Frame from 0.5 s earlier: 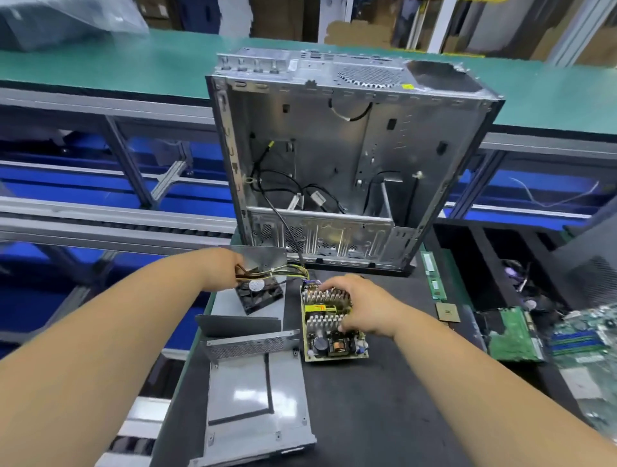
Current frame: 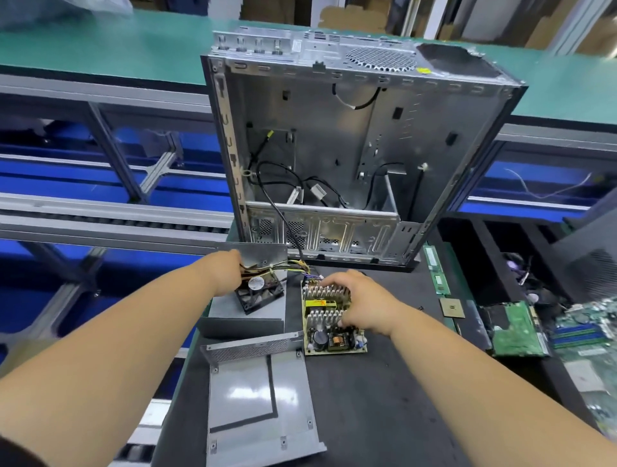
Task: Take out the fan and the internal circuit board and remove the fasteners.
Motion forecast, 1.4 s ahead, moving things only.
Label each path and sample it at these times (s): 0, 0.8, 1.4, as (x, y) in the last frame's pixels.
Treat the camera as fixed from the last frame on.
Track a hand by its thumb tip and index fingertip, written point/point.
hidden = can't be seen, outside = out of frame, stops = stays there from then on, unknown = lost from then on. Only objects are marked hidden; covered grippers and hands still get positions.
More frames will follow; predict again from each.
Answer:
power supply circuit board: (333, 318) (343, 304) (337, 296)
gray metal power supply cover: (260, 403) (260, 403) (260, 382)
left hand: (231, 274)/(236, 267) (250, 284)/(255, 272) (247, 321)/(258, 306)
right hand: (341, 324)/(317, 285) (304, 313)/(304, 288) (300, 328)/(299, 324)

